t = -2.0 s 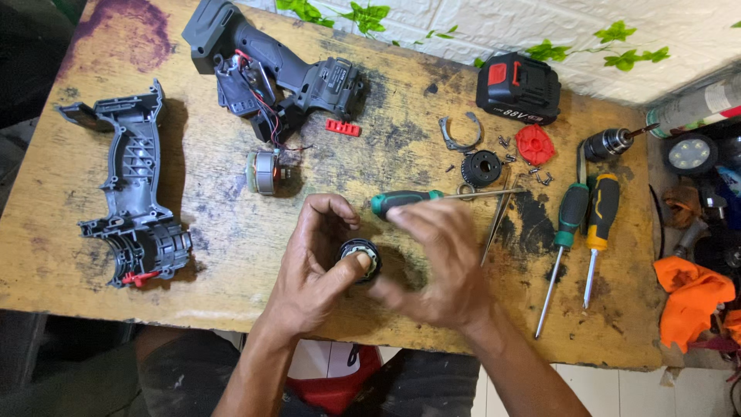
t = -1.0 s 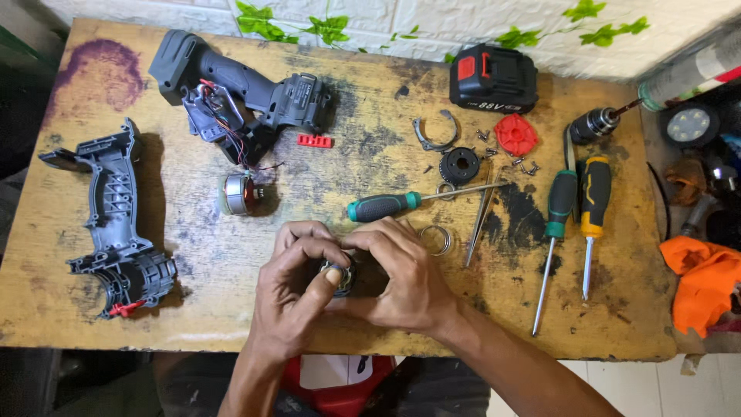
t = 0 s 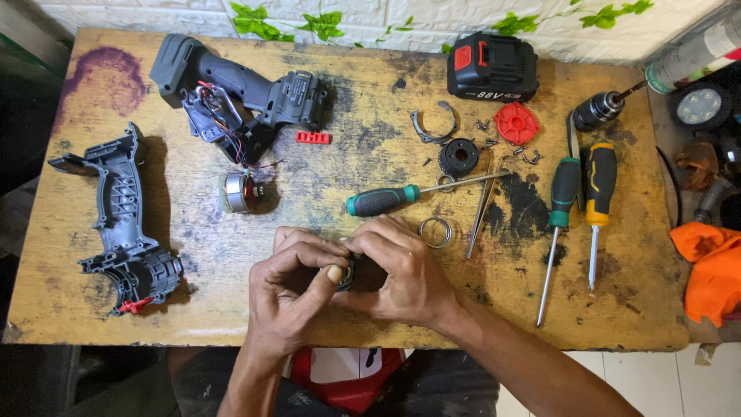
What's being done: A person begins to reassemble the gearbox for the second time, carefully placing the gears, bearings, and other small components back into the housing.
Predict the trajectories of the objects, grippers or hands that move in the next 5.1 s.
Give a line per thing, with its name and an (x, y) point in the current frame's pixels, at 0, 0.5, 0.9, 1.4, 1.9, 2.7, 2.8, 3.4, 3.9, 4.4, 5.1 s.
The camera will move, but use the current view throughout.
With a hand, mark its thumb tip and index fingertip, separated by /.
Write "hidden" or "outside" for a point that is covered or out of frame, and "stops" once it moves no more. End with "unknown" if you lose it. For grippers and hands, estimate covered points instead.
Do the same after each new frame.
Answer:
cream drill gearbox with black ring: (342, 272) (341, 268) (339, 270) (333, 271) (338, 275) (342, 282) (344, 280) (345, 280) (346, 287) (348, 287) (339, 286)
left hand: (338, 268)/(343, 273) (335, 264)/(342, 264) (334, 269)/(340, 266) (332, 267)/(339, 266) (334, 271)/(334, 274) (337, 276)/(342, 266) (340, 274)/(343, 266) (336, 276)/(340, 265) (343, 293)/(342, 229) (345, 293)/(343, 235) (341, 289)/(323, 224)
right hand: (327, 297)/(350, 252) (325, 292)/(342, 241) (332, 306)/(360, 266) (327, 293)/(343, 280) (323, 292)/(353, 238) (319, 299)/(334, 251) (324, 296)/(340, 254) (336, 300)/(347, 265) (332, 294)/(345, 275) (328, 296)/(348, 271) (305, 299)/(304, 278)

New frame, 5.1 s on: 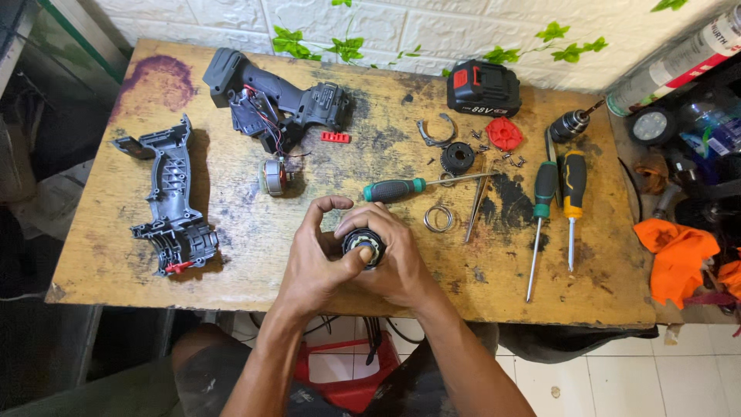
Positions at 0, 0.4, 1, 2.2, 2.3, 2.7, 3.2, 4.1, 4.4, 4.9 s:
cream drill gearbox with black ring: (364, 248) (361, 246) (360, 248) (360, 246) (359, 246) (359, 244) (359, 244) (362, 252) (360, 263) (366, 249)
left hand: (365, 249)/(348, 203) (360, 247)/(344, 206) (361, 249)/(346, 206) (364, 257)/(346, 211) (362, 256)/(345, 212) (361, 256)/(345, 212) (362, 255)/(343, 212) (308, 239)/(363, 207) (299, 258)/(367, 210) (372, 276)/(341, 214)
right hand: (337, 254)/(337, 236) (333, 245)/(339, 222) (335, 264)/(355, 219) (344, 257)/(362, 223) (340, 261)/(359, 221) (342, 254)/(357, 218) (341, 258)/(358, 217) (356, 295)/(370, 221) (366, 294)/(373, 232) (409, 263)/(407, 233)

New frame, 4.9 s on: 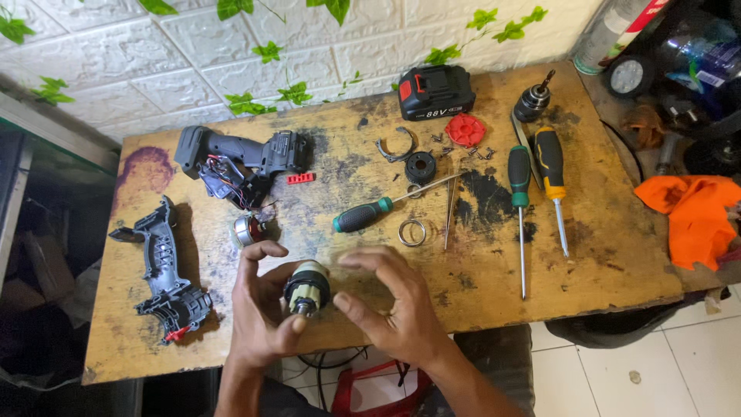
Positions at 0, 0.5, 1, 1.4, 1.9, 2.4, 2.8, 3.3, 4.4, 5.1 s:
cream drill gearbox with black ring: (307, 288) (321, 294) (311, 288) (311, 284) (311, 273) (304, 272) (312, 267) (315, 266) (330, 263) (343, 259)
left hand: (308, 316)/(282, 258) (346, 319)/(312, 292) (329, 319)/(291, 271) (312, 286)/(302, 259) (321, 273)/(309, 247) (311, 261)/(303, 237) (322, 264)/(303, 230) (341, 292)/(332, 241) (322, 287)/(311, 251) (338, 249)/(333, 240)
right hand: (339, 296)/(339, 265) (342, 304)/(335, 280) (335, 289)/(327, 266) (318, 294)/(307, 271) (322, 283)/(307, 268) (307, 288)/(299, 270) (312, 273)/(306, 268) (318, 280)/(323, 264) (335, 262)/(333, 254) (357, 292)/(342, 228)

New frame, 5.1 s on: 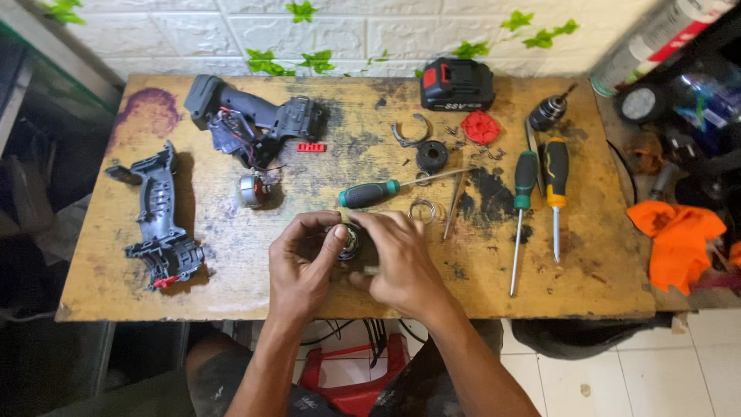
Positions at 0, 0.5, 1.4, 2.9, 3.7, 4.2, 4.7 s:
cream drill gearbox with black ring: (346, 241) (347, 248) (330, 240) (303, 230) (304, 229) (306, 229) (298, 234)
left hand: (344, 230)/(340, 221) (341, 240)/(331, 220) (289, 210)/(341, 198) (285, 194)/(328, 225) (289, 192)/(331, 223) (289, 192)/(333, 219) (282, 198)/(325, 221)
right hand: (354, 276)/(350, 211) (346, 272)/(342, 222) (329, 269)/(348, 208) (305, 222)/(289, 222) (305, 223)/(296, 224) (312, 222)/(302, 221) (304, 226)/(286, 222)

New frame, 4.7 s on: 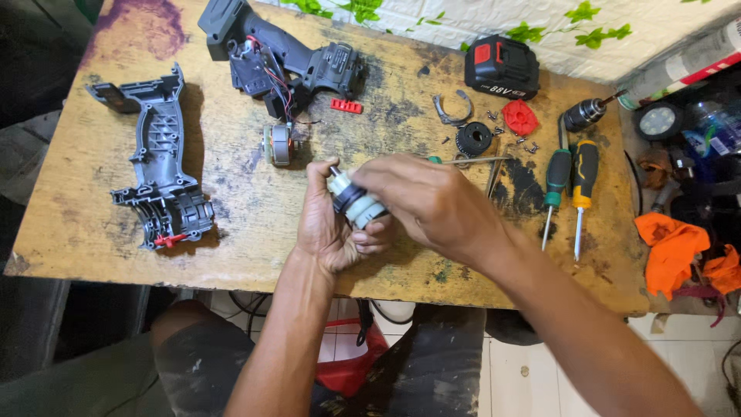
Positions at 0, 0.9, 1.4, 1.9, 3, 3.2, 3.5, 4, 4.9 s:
cream drill gearbox with black ring: (354, 202) (346, 193) (358, 198) (357, 200) (359, 200) (357, 198) (359, 198) (392, 212) (390, 214)
left hand: (329, 157)/(380, 191) (317, 157)/(359, 172) (339, 159)/(379, 198) (340, 161)/(384, 202) (344, 158)/(381, 205) (341, 156)/(379, 207) (342, 154)/(380, 204) (360, 171)/(394, 182) (377, 214)/(379, 193)
right hand: (375, 194)/(353, 186) (359, 223)/(367, 202) (373, 171)/(380, 188) (375, 204)/(381, 191) (377, 205)/(380, 189) (372, 204)/(384, 187) (367, 218)/(383, 187) (387, 229)/(408, 189) (392, 233)/(390, 208)

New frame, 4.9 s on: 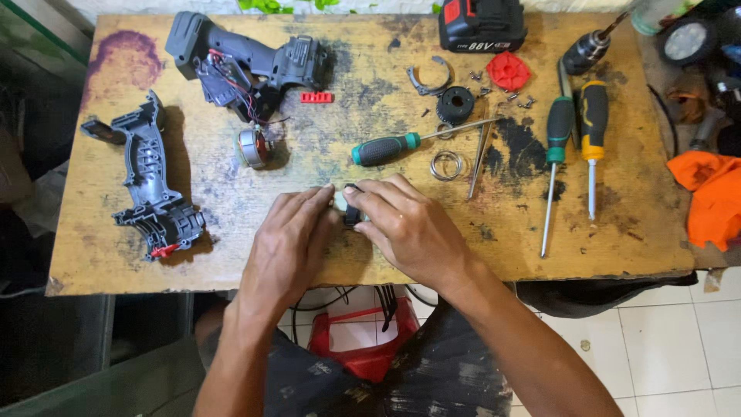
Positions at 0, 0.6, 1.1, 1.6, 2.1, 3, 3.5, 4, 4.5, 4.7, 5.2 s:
cream drill gearbox with black ring: (350, 206) (360, 206) (354, 207) (353, 210) (357, 215) (355, 222) (352, 221) (350, 221) (349, 211) (347, 211) (356, 206)
left hand: (334, 208)/(337, 187) (349, 231)/(348, 187) (349, 234)/(346, 187) (347, 241)/(347, 194) (336, 243)/(343, 195) (342, 248)/(348, 203) (342, 247)/(350, 201) (346, 248)/(352, 203) (349, 245)/(350, 191) (350, 235)/(353, 187) (357, 239)/(351, 185)
right hand: (356, 225)/(348, 200) (370, 224)/(363, 192) (368, 226)/(361, 202) (365, 228)/(366, 202) (365, 236)/(375, 196) (364, 240)/(364, 213) (358, 243)/(360, 215) (356, 245)/(358, 214) (360, 232)/(356, 202) (355, 228)/(352, 198) (410, 141)/(396, 135)

